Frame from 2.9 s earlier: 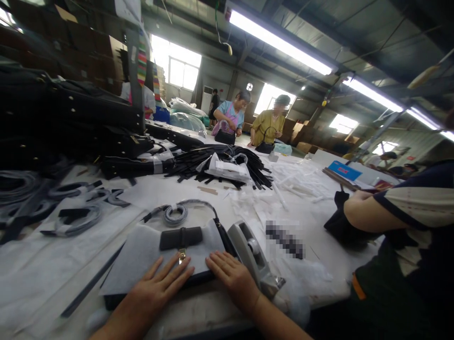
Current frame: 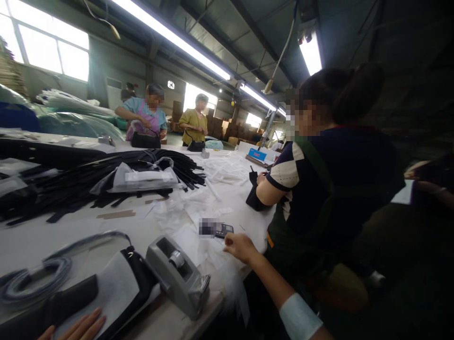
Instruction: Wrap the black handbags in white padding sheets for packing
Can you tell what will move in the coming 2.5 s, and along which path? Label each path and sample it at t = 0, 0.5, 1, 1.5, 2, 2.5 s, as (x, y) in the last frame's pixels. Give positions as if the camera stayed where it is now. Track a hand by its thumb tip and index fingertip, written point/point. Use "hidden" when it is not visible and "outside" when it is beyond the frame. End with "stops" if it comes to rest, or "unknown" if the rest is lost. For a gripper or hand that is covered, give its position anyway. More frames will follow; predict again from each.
black handbag with white padding sheet: (75, 302) (75, 302) (75, 302) (75, 302) outside outside
long translucent white wrapping strip: (221, 249) (214, 261) (188, 285) (152, 331) (141, 328) (118, 334)
right hand: (225, 248)/(225, 245) (214, 273)/(218, 272) (182, 285)/(182, 291) outside/(137, 339) outside/(129, 331) outside/(104, 328)

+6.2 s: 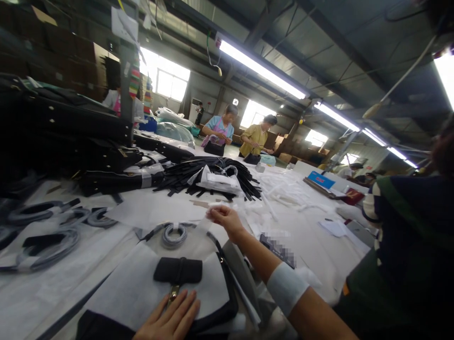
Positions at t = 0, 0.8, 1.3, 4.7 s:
black handbag with white padding sheet: (165, 288) (157, 284) (161, 277) (159, 290)
long translucent white wrapping strip: (201, 234) (209, 249) (209, 249) (205, 269)
left hand: (175, 322)/(199, 304) (162, 304)/(193, 269) (166, 294)/(191, 263) (174, 314)/(202, 296)
right hand: (211, 210)/(209, 210) outside (193, 320)/(185, 311) (214, 295)/(203, 285)

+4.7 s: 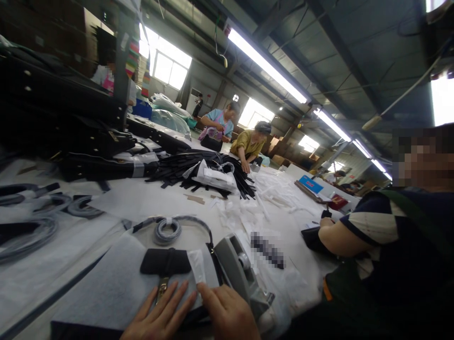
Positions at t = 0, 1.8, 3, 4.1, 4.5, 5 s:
long translucent white wrapping strip: (199, 268) (198, 286) (196, 286) outside outside outside
right hand: (208, 295)/(196, 285) (202, 290)/(195, 269) outside/(197, 328) outside outside outside

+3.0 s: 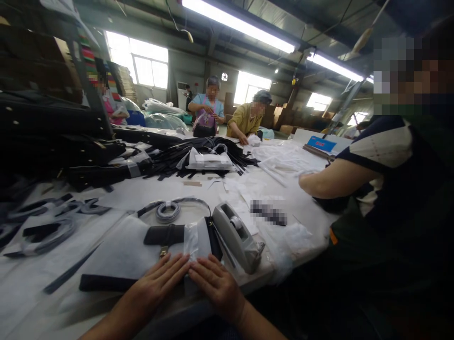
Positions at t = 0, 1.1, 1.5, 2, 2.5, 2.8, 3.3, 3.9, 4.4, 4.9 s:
long translucent white wrapping strip: (191, 247) (193, 300) (196, 310) (194, 299) (187, 305) (188, 327) (194, 299) (190, 253) (199, 255) (194, 250)
right hand: (202, 283)/(190, 275) outside (216, 322)/(203, 308) (199, 312)/(185, 307) (196, 312)/(185, 309) (191, 324)/(180, 321) (194, 326)/(189, 326) (190, 261)/(184, 258) (196, 255)/(192, 258) (191, 248)/(191, 250)

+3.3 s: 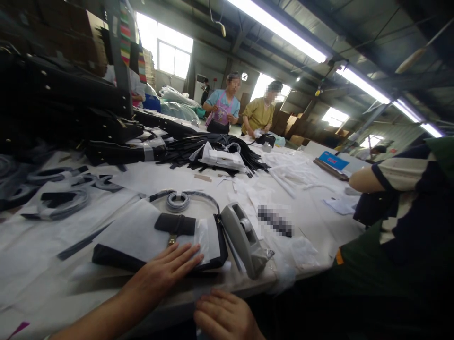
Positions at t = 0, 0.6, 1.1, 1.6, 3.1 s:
long translucent white wrapping strip: (201, 295) (203, 247) (208, 251) (204, 244) (202, 246)
left hand: (174, 265)/(204, 258) (178, 266)/(201, 259) (172, 271)/(198, 262) (176, 269)/(195, 259) unknown
right hand: (200, 323)/(195, 321) (203, 256)/(196, 252) (205, 250)/(201, 252) (201, 243)/(201, 245) (197, 235)/(204, 227)

